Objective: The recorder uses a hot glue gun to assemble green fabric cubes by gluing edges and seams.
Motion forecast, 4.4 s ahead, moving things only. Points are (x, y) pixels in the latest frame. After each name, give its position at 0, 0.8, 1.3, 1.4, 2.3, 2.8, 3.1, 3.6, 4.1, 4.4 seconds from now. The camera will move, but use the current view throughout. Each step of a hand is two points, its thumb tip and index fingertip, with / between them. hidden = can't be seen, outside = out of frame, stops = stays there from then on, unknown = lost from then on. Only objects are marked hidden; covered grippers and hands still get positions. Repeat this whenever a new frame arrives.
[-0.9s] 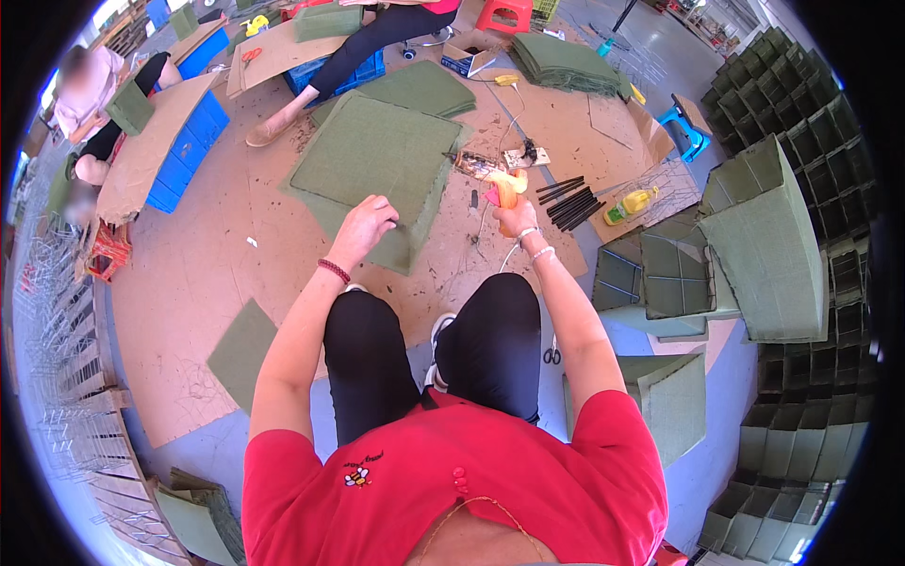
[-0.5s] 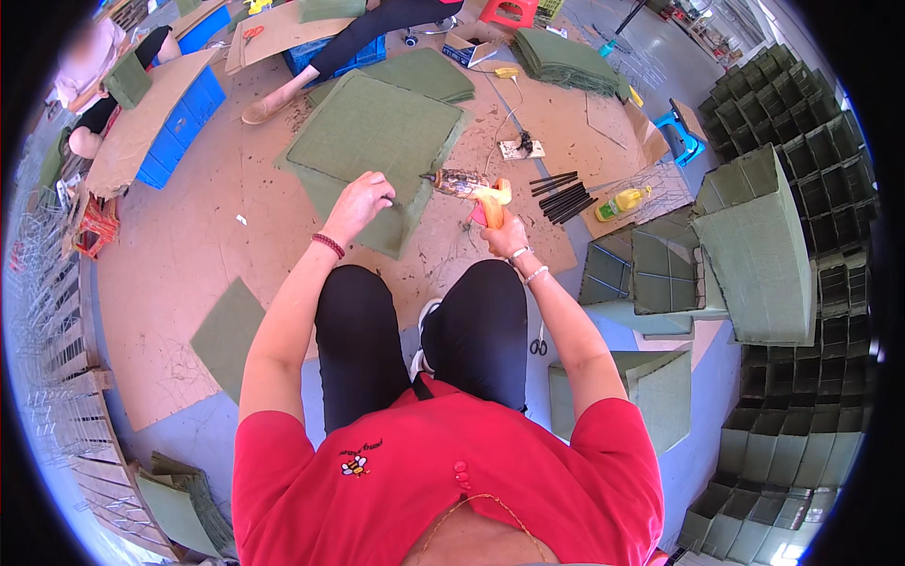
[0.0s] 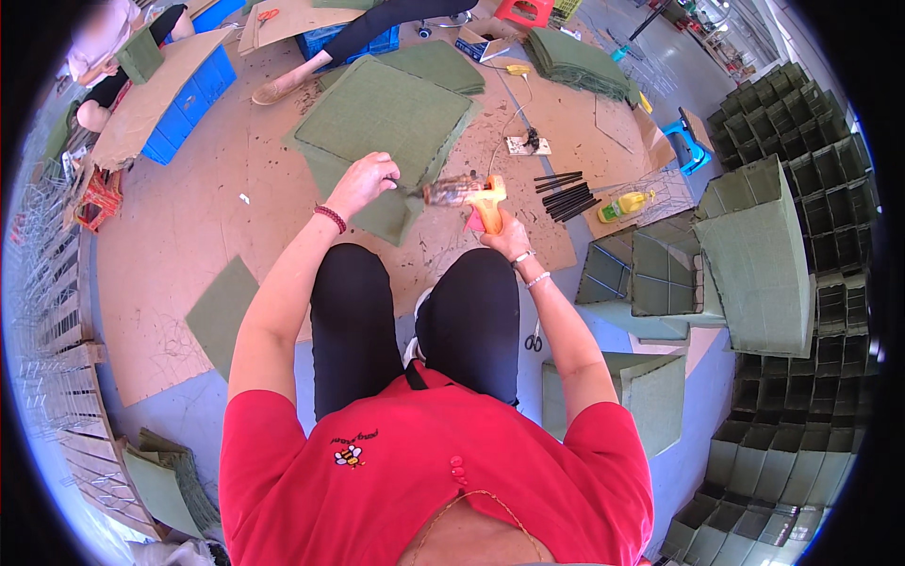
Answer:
yellow-orange hot glue gun: (478, 197) (486, 170) (494, 139) (487, 132) (499, 190) (507, 198) (504, 203) (496, 192) (521, 218) (513, 254)
left hand: (392, 185)/(392, 177) (305, 133)/(290, 128) (304, 154)/(292, 153) (306, 168)/(292, 166) (307, 174)/(289, 168) (308, 174)/(290, 167) (309, 172)/(291, 165) (308, 176)/(291, 171) (299, 186)/(288, 172) (297, 196)/(296, 183)
right hand: (483, 237)/(493, 220) (477, 208)/(485, 200) (480, 172)/(489, 169) (477, 164)/(488, 161) (503, 229)/(512, 217) (509, 234)/(517, 224) (509, 240)/(515, 225) (503, 230)/(509, 217) (496, 247)/(502, 242) (495, 267)/(502, 267)

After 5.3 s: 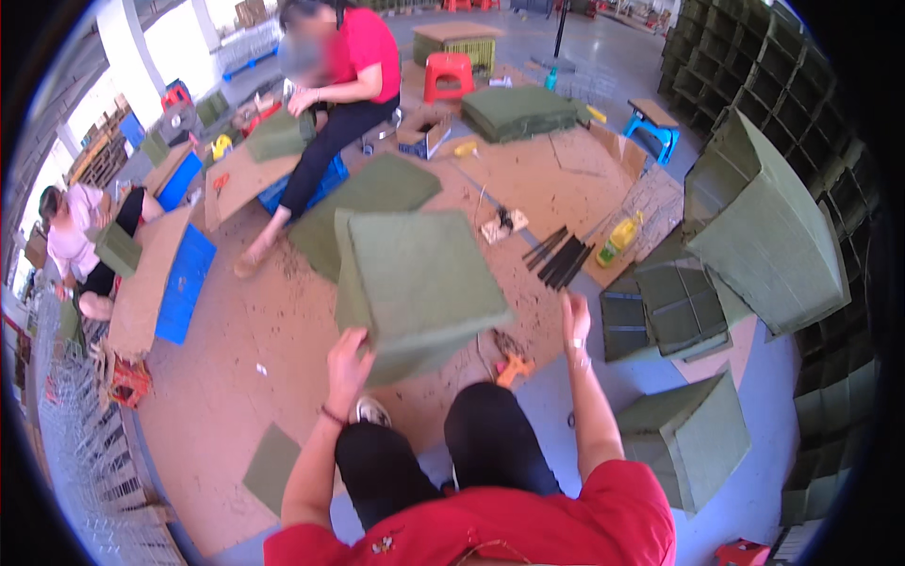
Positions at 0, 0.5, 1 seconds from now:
green fabric cube: (416, 293) (429, 285) (452, 288)
left hand: (371, 350)/(367, 335) (401, 330)/(395, 315) (373, 334)/(387, 339)
right hand: (562, 303)/(570, 299) (457, 274)/(467, 256) (501, 263)/(518, 253)

